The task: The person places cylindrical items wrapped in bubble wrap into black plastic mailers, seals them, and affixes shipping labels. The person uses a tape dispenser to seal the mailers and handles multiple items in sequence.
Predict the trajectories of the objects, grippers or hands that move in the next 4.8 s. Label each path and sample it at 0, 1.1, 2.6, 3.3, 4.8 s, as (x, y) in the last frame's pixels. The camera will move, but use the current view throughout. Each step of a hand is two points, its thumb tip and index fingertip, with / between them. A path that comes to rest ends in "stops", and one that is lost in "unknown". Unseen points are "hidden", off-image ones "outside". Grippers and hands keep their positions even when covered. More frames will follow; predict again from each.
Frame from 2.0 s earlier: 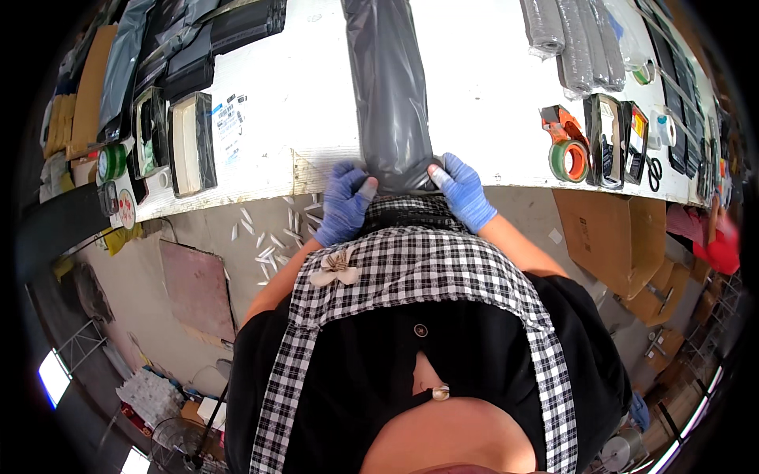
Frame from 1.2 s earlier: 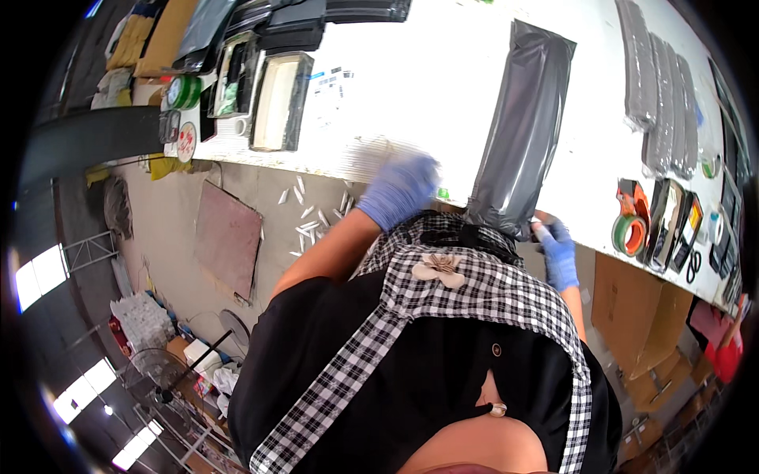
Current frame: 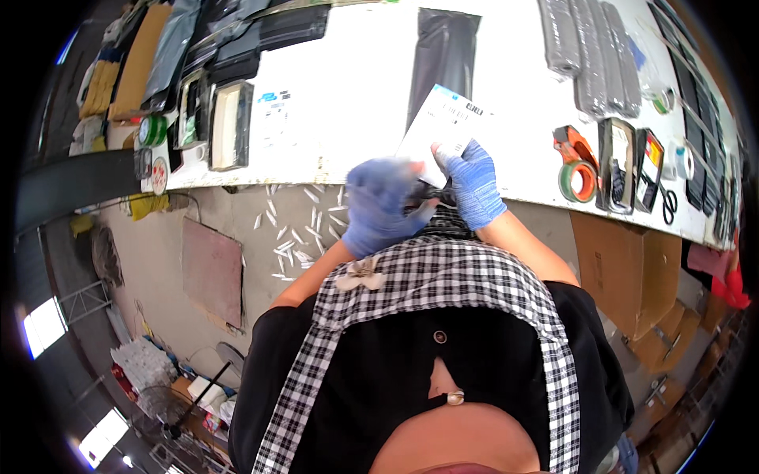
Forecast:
black plastic mailer: (442, 73) (442, 73) (437, 86) (442, 103) (429, 126)
white shipping label: (440, 130) (450, 143) (453, 81) (452, 87) (438, 110)
orange tape dispenser: (575, 165) (575, 165) (575, 165) (524, 194) (438, 231)
left hand: (422, 187)/(426, 169) (425, 171)/(425, 167) (414, 203)/(401, 180) (413, 189)/(387, 151) (395, 208)/(378, 178)
right hand: (436, 149)/(434, 140) (457, 160)/(485, 128) (419, 151)/(442, 113) (531, 205)/(541, 183) (442, 242)/(448, 219)

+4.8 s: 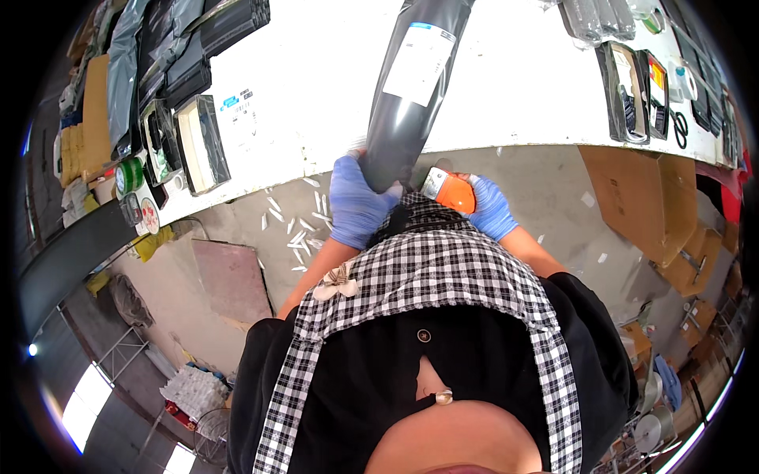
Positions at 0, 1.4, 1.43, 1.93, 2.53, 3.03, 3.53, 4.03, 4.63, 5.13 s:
black plastic mailer: (413, 83) (396, 81) (397, 77) (374, 55) hidden hidden hidden hidden hidden hidden
white shipping label: (419, 64) (423, 61) (417, 58) (364, 49) hidden hidden hidden hidden hidden hidden
orange tape dispenser: (448, 191) (447, 196) (451, 191) (493, 98) (498, 89) (535, 75) stops
gray plastic-wrapped roll: (581, 20) (581, 20) (581, 20) (581, 20) (581, 20) outside outside (415, 26) (537, 8) (443, 99)
black plastic mailer: hidden hidden hidden hidden hidden outside outside outside hidden (355, 18)
left hand: (397, 181)/(371, 153) (336, 168)/(325, 153) (329, 167)/(312, 151) (357, 160)/(318, 122) unknown
right hand: (455, 202)/(457, 177) (461, 211)/(449, 186) (468, 210)/(456, 184) (515, 102)/(514, 78) (521, 81)/(550, 55) outside (468, 45)/(461, 27) (475, 114)/(485, 70) (532, 173)/(541, 104) (491, 215)/(503, 157)

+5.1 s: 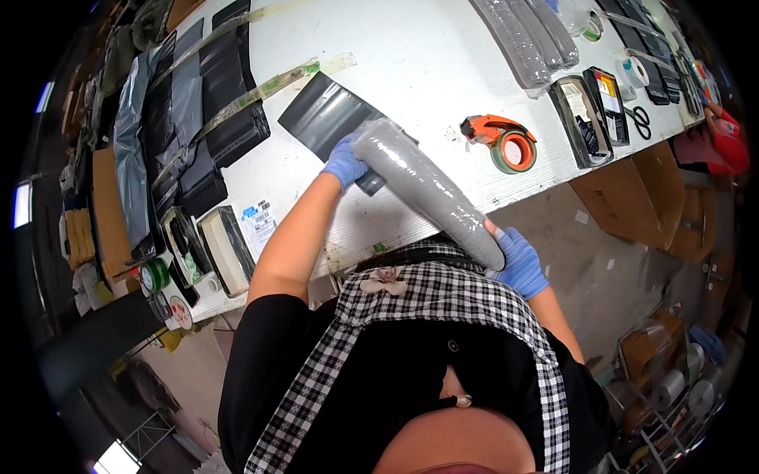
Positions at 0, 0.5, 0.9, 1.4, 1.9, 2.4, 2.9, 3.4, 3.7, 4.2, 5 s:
gray plastic-wrapped roll: (429, 192) (437, 202) (463, 226) (447, 216) (442, 218) (448, 226) (384, 170) (374, 171) (378, 225) (342, 220) (349, 219)
black plastic mailer: (337, 122) (335, 122) (339, 126) (350, 128) (351, 125) (365, 120) (320, 77) (317, 74) (343, 128) (329, 117) (338, 113)
left hand: (377, 149)/(375, 136) (374, 148)/(367, 148) (380, 156)/(374, 145) (389, 171)/(379, 153) (372, 164)/(366, 163) (374, 155)/(373, 150) (347, 129)/(343, 125) (341, 138)/(340, 136) (361, 236)/(358, 235) (188, 295)/(176, 303) (210, 282)/(195, 284)
right hand: (490, 271)/(488, 222) (511, 266)/(495, 228) (540, 295)/(526, 245) (517, 288)/(508, 241) (514, 277)/(495, 244) (502, 292)/(495, 243) (408, 226)/(416, 175) (380, 104)/(386, 105) (424, 211)/(423, 204) (375, 212)/(363, 165) (382, 182)/(387, 140)

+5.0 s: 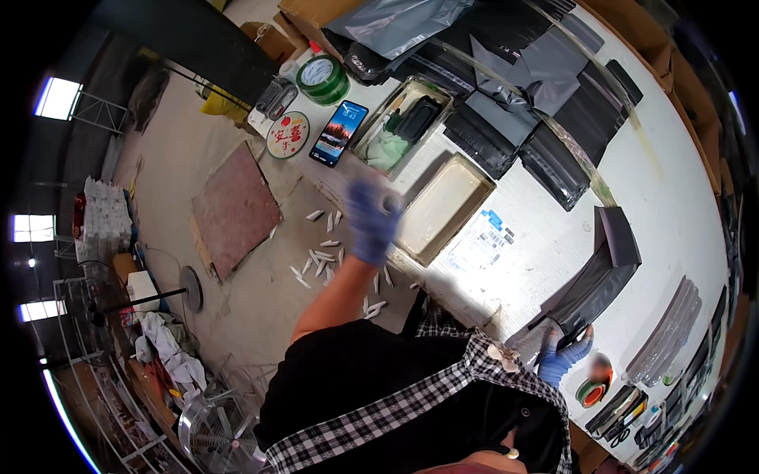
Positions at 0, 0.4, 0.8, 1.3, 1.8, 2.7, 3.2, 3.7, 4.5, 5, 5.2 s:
gray plastic-wrapped roll: (536, 334) (542, 344) (545, 353) (561, 350) (543, 332) (541, 334) (542, 333) (545, 333) (568, 356) (553, 340) (566, 343)
black plastic mailer: (599, 275) (603, 272) (605, 274) (636, 255) (604, 251) (603, 254) (604, 253) (603, 255) (621, 278) (603, 267) (611, 277)
left hand: (397, 196)/(387, 177) (552, 332)/(574, 292) (565, 330)/(578, 294) (583, 324)/(609, 290) (573, 302)/(589, 268) (573, 303)/(586, 272) (572, 303)/(585, 271) (573, 302)/(588, 274) (593, 333)/(597, 329) (558, 319)/(557, 312) (555, 325)/(555, 322)
right hand: (557, 331)/(591, 327) (569, 340)/(579, 332) (557, 351)/(561, 347) (602, 424)/(605, 424) (623, 390)/(623, 388) (609, 416)/(611, 413) (608, 416)/(608, 416) (617, 420)/(616, 420) (580, 344)/(588, 340) (541, 385)/(551, 378) (542, 369)/(551, 361)

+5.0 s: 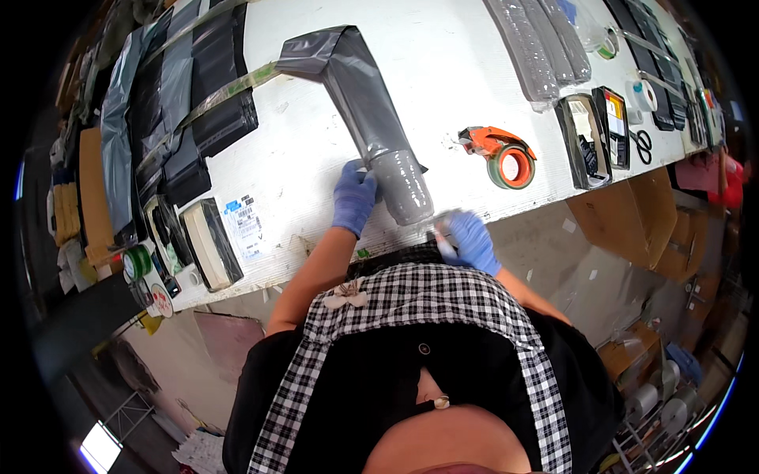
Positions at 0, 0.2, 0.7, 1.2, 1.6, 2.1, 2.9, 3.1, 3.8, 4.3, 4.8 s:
black plastic mailer: (356, 89) (360, 86) (310, 127) (322, 139) (326, 153) (330, 152) (337, 184) (364, 200) (354, 204) (341, 190) (341, 190)
white shipping label: (245, 226) (245, 226) (245, 226) (245, 226) (245, 226) (245, 226) (245, 226) (245, 226) (245, 226) (277, 230) (345, 250)
left hand: (373, 172)/(370, 167) (380, 178)/(380, 175) (334, 211)/(333, 208) (343, 232)/(339, 225) (343, 234)/(340, 228) (329, 239)/(326, 225) (363, 269)/(360, 266) (372, 276)/(374, 274) (369, 268)/(384, 260) (320, 260)/(288, 239) (338, 274)/(331, 261)
right hand: (431, 235)/(427, 220) (412, 223)/(403, 210) (373, 197)/(382, 177) (341, 229)/(340, 220) (366, 238)/(366, 230) (494, 255)/(492, 244) (404, 251)/(412, 250) (411, 266)/(420, 268) (410, 256)/(406, 254) (443, 220)/(442, 224) (373, 259)/(368, 250)

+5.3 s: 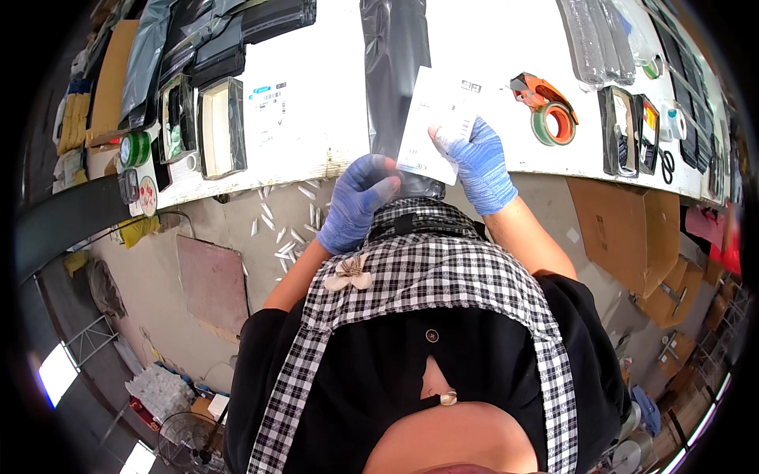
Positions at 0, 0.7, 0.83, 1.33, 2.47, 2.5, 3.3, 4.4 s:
orange tape dispenser: (546, 109) (546, 109) (546, 109) (546, 109) (546, 109) (546, 109) (519, 145) (438, 205)
black plastic mailer: (395, 77) (395, 77) (395, 77) (395, 77) (404, 98) (404, 100) (387, 105) (391, 105)
white shipping label: (439, 124) (434, 134) (424, 142) (392, 154) (408, 47) (404, 70) (397, 81) (402, 81)
left hand: (392, 181)/(392, 169) (391, 180)/(393, 177) (394, 180)/(395, 175) (397, 183)/(395, 175) (402, 195)/(399, 188) (403, 194)/(399, 187) (325, 188)/(324, 185) (383, 198)/(342, 169)
right hand: (432, 127)/(433, 112) (430, 136)/(431, 119) (428, 137)/(443, 110) (407, 185)/(406, 157) (378, 75)/(398, 32) (379, 65)/(402, 26) (529, 150)/(536, 129) (454, 219)/(452, 194)

